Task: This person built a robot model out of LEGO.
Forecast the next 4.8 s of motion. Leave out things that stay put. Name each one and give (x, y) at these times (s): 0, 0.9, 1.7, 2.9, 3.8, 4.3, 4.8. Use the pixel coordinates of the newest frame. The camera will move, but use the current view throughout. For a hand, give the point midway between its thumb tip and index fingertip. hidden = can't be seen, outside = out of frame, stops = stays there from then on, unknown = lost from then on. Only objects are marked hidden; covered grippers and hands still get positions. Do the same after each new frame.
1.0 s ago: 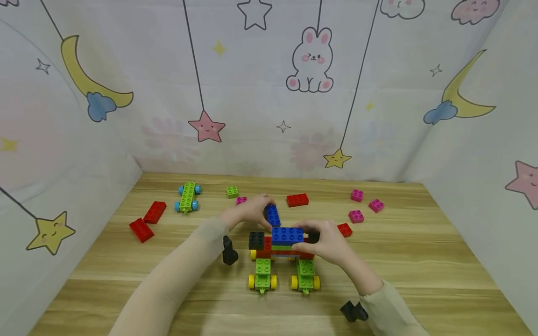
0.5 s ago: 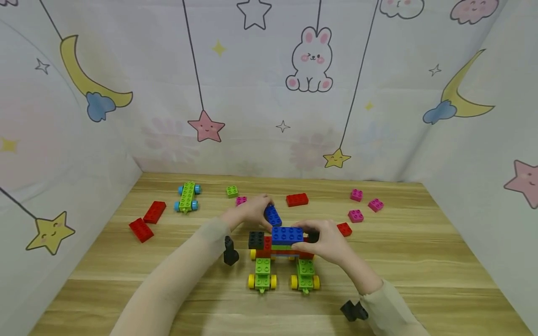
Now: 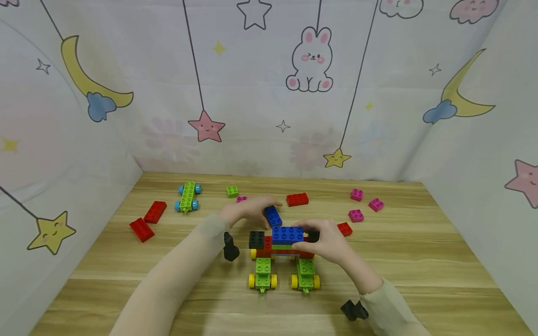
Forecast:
blue 2x4 brick: (272, 217) (274, 215) (272, 192) (289, 218) (289, 228) stops
left hand: (272, 215) (269, 213) (267, 194) (281, 215) (279, 225) stops
right hand: (287, 235) (287, 235) (287, 235) (295, 218) (290, 225) stops

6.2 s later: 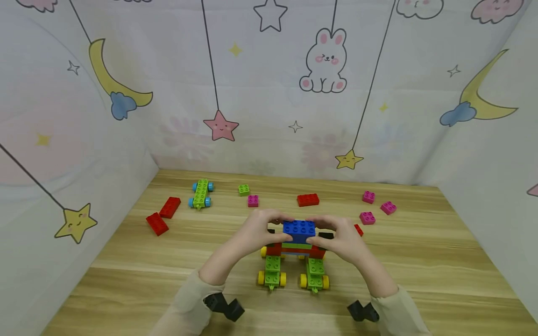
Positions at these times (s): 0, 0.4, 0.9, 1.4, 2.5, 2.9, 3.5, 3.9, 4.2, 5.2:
left hand: (288, 228) (288, 228) (288, 227) (280, 223) (186, 207) (165, 213) (157, 219) (156, 221) (156, 221) (164, 227)

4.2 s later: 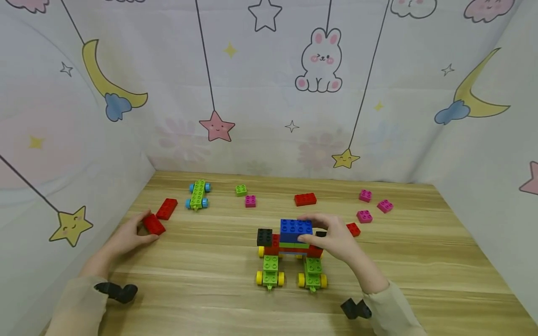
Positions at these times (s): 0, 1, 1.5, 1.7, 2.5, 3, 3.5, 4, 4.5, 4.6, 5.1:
red 2x4 brick: (154, 224) (159, 231) (195, 237) (210, 236) (229, 239) (229, 240) (229, 240) (229, 240) (229, 242) (229, 242) (229, 228)
left hand: (153, 223) (161, 229) (195, 235) (210, 235) (229, 238) (228, 238) (227, 233) (228, 238) (228, 240) (228, 240) (229, 229)

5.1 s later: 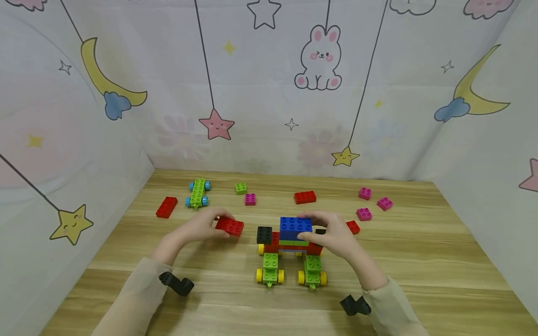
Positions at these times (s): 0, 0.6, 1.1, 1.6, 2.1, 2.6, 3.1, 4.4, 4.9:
red 2x4 brick: (230, 226) (241, 210) (258, 209) (270, 217) (278, 221) stops
left hand: (229, 227) (241, 209) (258, 210) (270, 217) (278, 220) stops

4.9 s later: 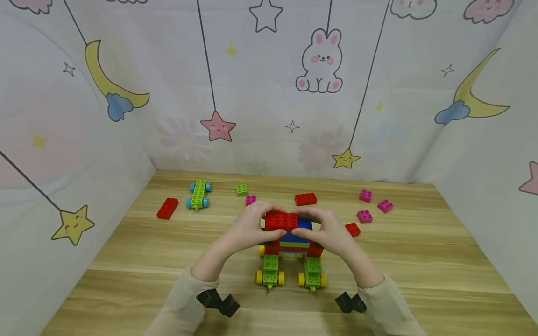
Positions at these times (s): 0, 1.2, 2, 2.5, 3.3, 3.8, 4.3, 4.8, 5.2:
right hand: (287, 220) (293, 220) (313, 194) (307, 189) (301, 193) stops

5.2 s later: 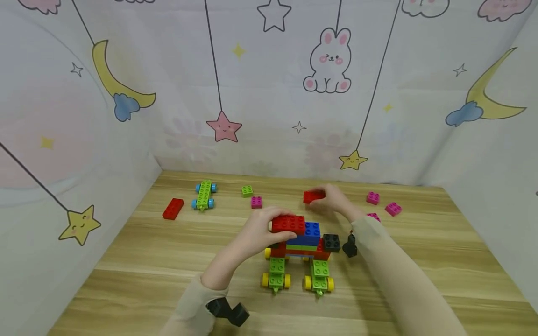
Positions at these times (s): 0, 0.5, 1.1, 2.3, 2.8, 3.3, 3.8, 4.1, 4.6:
red 2x4 brick: (314, 196) (317, 192) (323, 204) (322, 223) stops
right hand: (304, 197) (306, 192) (310, 204) (308, 223) (308, 224) (308, 225) (307, 225) (302, 224) (302, 225)

